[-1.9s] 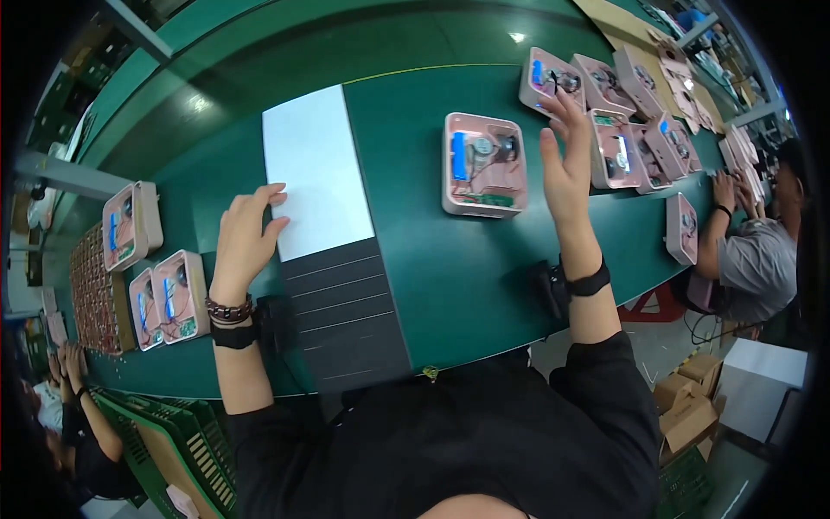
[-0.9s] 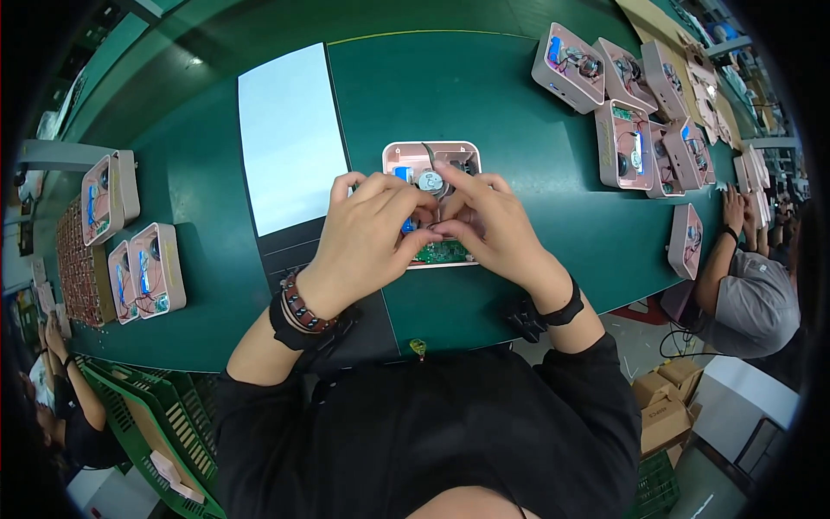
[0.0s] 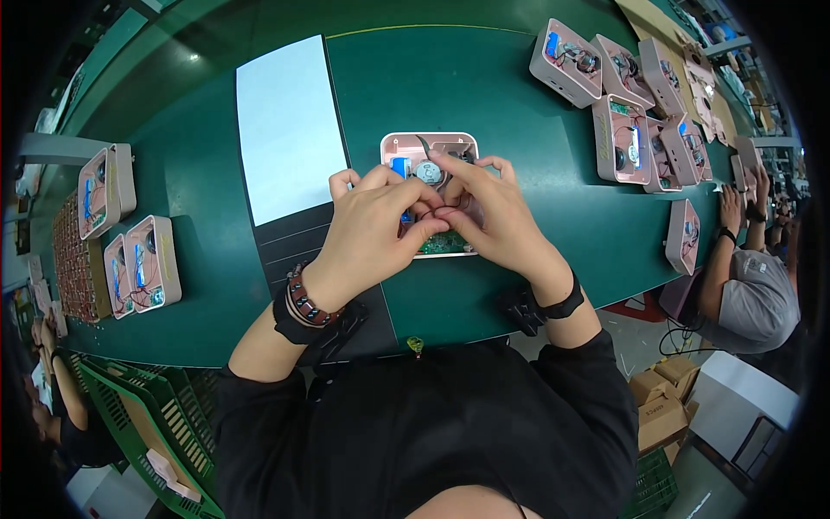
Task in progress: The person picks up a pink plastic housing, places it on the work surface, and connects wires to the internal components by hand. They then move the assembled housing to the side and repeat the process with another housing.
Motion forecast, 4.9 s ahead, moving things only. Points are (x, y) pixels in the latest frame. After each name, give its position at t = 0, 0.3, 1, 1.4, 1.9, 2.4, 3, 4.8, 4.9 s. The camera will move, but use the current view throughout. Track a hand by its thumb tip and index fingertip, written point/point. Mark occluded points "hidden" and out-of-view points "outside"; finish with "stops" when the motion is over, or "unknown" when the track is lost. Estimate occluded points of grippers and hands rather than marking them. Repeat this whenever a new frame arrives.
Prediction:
black tape strip: (424, 145) (430, 142) (428, 143) (438, 198) (443, 205) (447, 212) (448, 212) (441, 204) (440, 204)
left hand: (440, 222)/(431, 212) (434, 218)/(427, 211) (425, 210)/(420, 213) (423, 210)/(421, 212) (425, 207)/(421, 211) (432, 213)/(428, 209) (433, 215)/(432, 210) (428, 212)/(425, 207) (428, 211)/(425, 207)
right hand: (447, 212)/(431, 155) (449, 212)/(436, 152) (450, 198)/(439, 157) (448, 211)/(455, 200) (445, 207)/(450, 193) (460, 210)/(458, 209) (457, 215)/(463, 201) (447, 209)/(451, 199) (447, 209)/(451, 199)

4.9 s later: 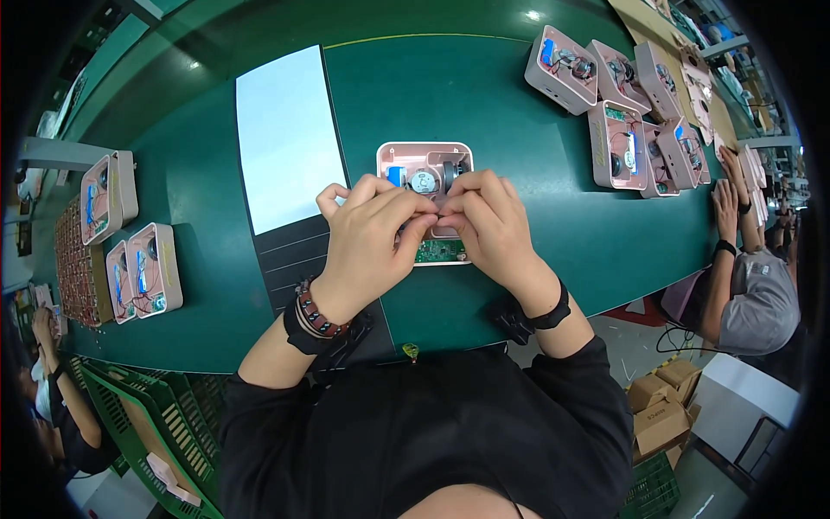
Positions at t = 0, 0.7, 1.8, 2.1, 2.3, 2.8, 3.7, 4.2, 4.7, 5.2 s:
pink plastic housing: (425, 204) (429, 205) (426, 213) (428, 213) (427, 214) (420, 194) (696, 224) (702, 230) stops
pink plastic housing: (153, 270) (153, 270) (153, 270) (153, 270) (153, 270) (153, 270) (153, 270) (153, 271) (156, 244) (146, 246)
left hand: (425, 220)/(422, 216) (420, 219)/(419, 216) (414, 226)/(412, 227) (417, 226)/(415, 227) (421, 231)/(420, 230) (374, 213)/(384, 206) (255, 210)/(254, 199) (190, 278)/(172, 277) (189, 249)/(167, 244) (330, 246)/(321, 184)
right hand: (444, 218)/(448, 208) (445, 220)/(445, 209) (440, 232)/(447, 222) (445, 227)/(449, 217) (443, 227)/(445, 219) (446, 254)/(439, 212) (661, 188)/(683, 166) (340, 245)/(310, 229) (378, 215)/(359, 191) (350, 210)/(349, 195)

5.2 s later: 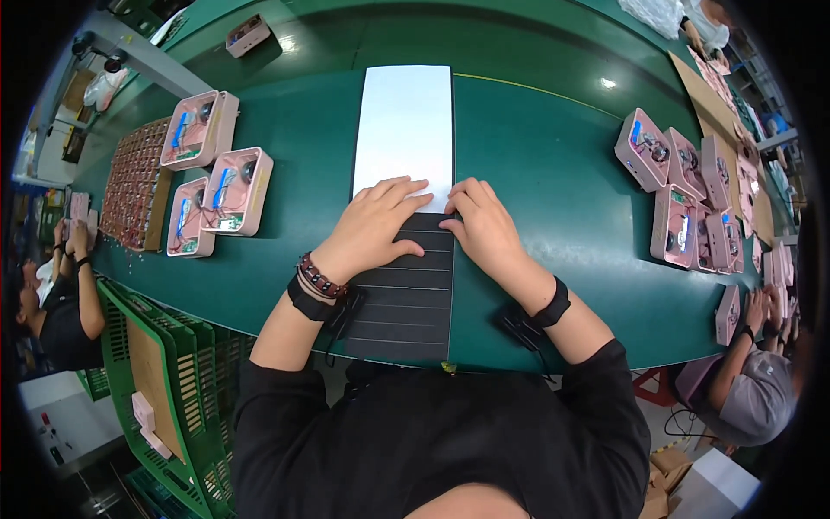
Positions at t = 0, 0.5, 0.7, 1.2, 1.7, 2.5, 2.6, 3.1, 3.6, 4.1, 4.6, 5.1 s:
pink plastic housing: (248, 35) (248, 35) (248, 35) (290, 20) (508, 61) (561, 224) (555, 221) (546, 221) stops
black tape strip: hidden hidden (453, 221) (503, 126) (559, 122) (533, 185) (539, 185) (563, 205) (545, 188) (526, 251) (519, 244) (523, 255)
left hand: (418, 251)/(429, 194) (420, 254)/(428, 202) (424, 254)/(435, 204) (291, 38)/(284, 19) (442, 116)/(451, 109) (518, 273)/(527, 240) (517, 271)/(530, 233) (518, 260)/(544, 238) (504, 252)/(503, 248) (501, 250)/(498, 250) (499, 248)/(498, 248) (504, 253)/(507, 248)
right hand: (445, 226)/(449, 211) (451, 229)/(458, 220) (456, 220)/(462, 210) (484, 182)/(505, 130) (522, 170)/(556, 132) (521, 253)/(536, 195) (522, 254)/(537, 197) (530, 256)/(561, 214) (520, 256)/(544, 202) (532, 254)/(525, 202) (526, 254)/(512, 210) (529, 256)/(535, 245)

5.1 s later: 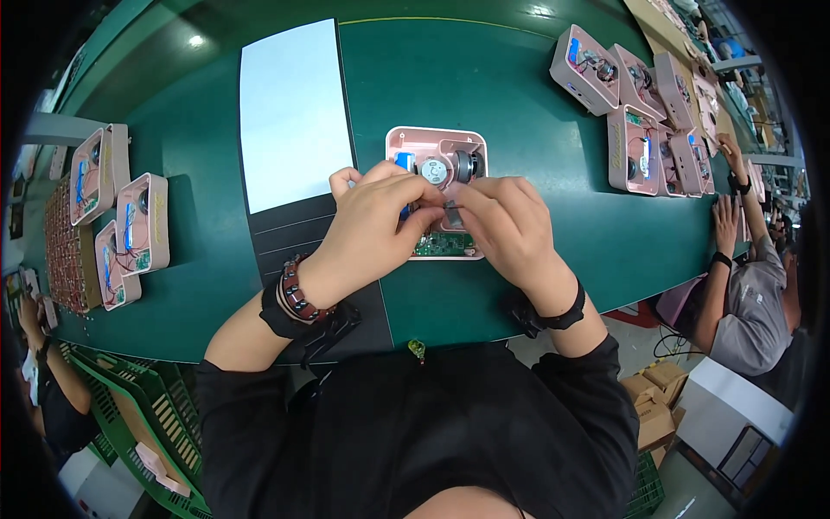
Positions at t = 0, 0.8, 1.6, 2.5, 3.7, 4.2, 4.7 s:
pink plastic housing: (436, 193) (437, 193) (437, 192) (440, 190) (439, 194) (438, 198) (444, 210)
left hand: (429, 214)/(432, 208) (438, 212)/(433, 208) (427, 212)/(421, 210) (428, 212)/(422, 212) (432, 215)/(432, 214) (443, 193)/(441, 200) (371, 183)/(363, 170)
right hand: (460, 213)/(463, 200) (457, 207)/(456, 195) (449, 212)/(453, 201) (456, 212)/(456, 202) (456, 221)/(463, 207) (464, 204)/(465, 192) (432, 226)/(432, 202)

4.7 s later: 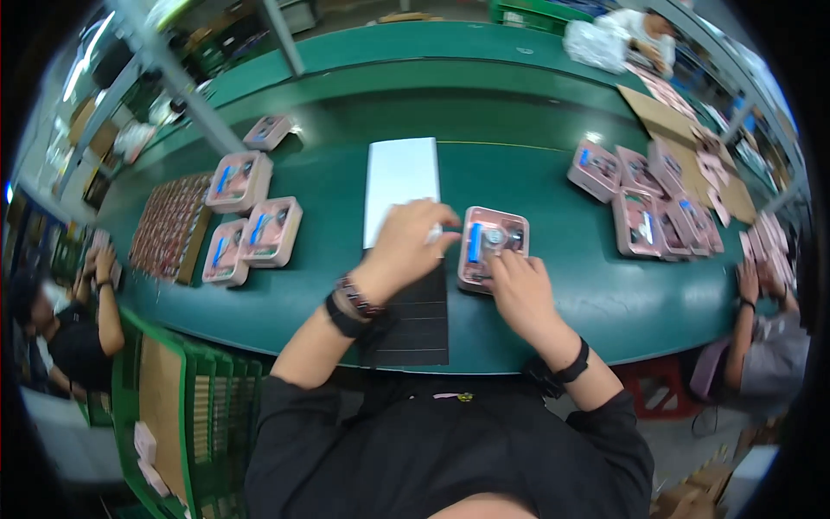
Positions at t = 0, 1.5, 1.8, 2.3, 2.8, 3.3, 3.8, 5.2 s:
pink plastic housing: (494, 250) (701, 276) stops
pink plastic housing: (267, 132) (309, 121) (435, 145) (547, 221) (547, 221) (547, 221) (539, 234) (473, 264)
black tape strip: hidden hidden hidden hidden hidden hidden (580, 189) (470, 222)
left hand: (451, 237)/(447, 227) (447, 202)/(451, 209) (437, 191)/(444, 199) (418, 272)/(417, 230) (414, 278)/(416, 232) (409, 278)/(412, 233) (439, 266)/(443, 234) (467, 271)/(466, 267)
right hand: (487, 284)/(488, 263) (336, 128)/(329, 124) (455, 174)/(448, 164) (437, 257)/(437, 244) (436, 257)/(438, 251) (431, 251)/(433, 240) (552, 225)/(582, 194) (484, 274)/(474, 233)

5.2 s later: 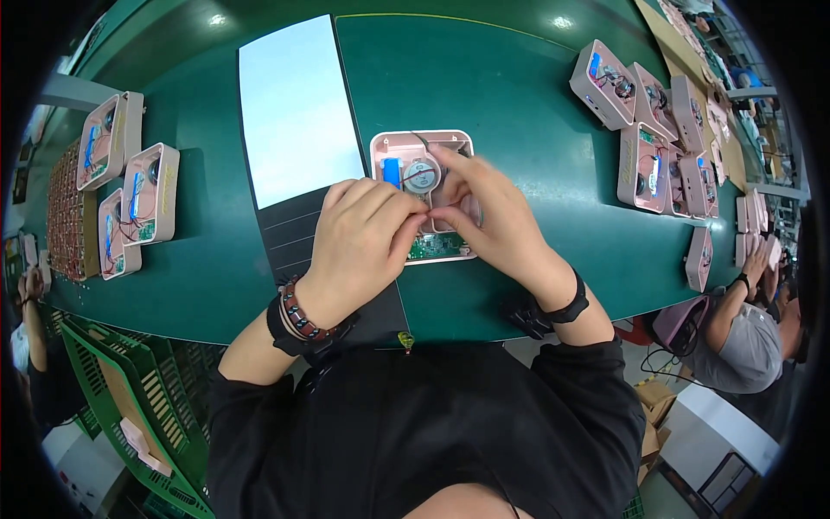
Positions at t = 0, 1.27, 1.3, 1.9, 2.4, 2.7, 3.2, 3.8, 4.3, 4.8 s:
black tape strip: (421, 140) (440, 206) (441, 207) (439, 205) (437, 202) (437, 206) (438, 193) (432, 209) (432, 220) hidden
left hand: (416, 217)/(413, 213) (420, 212)/(420, 207) (421, 212)/(421, 207) (423, 217)/(423, 212) (423, 207)/(422, 206) (426, 208)/(423, 209) (426, 200)/(418, 206) (417, 208)/(413, 211) (416, 222)/(415, 221) (414, 211)/(423, 205)
right hand: (439, 217)/(427, 160) (452, 212)/(449, 205) (451, 212)/(449, 205) (449, 204)/(457, 202) (443, 209)/(448, 196) (445, 206)/(450, 202) (450, 202)/(454, 201) (436, 217)/(448, 208) (438, 228)/(444, 219) (445, 202)/(444, 165)

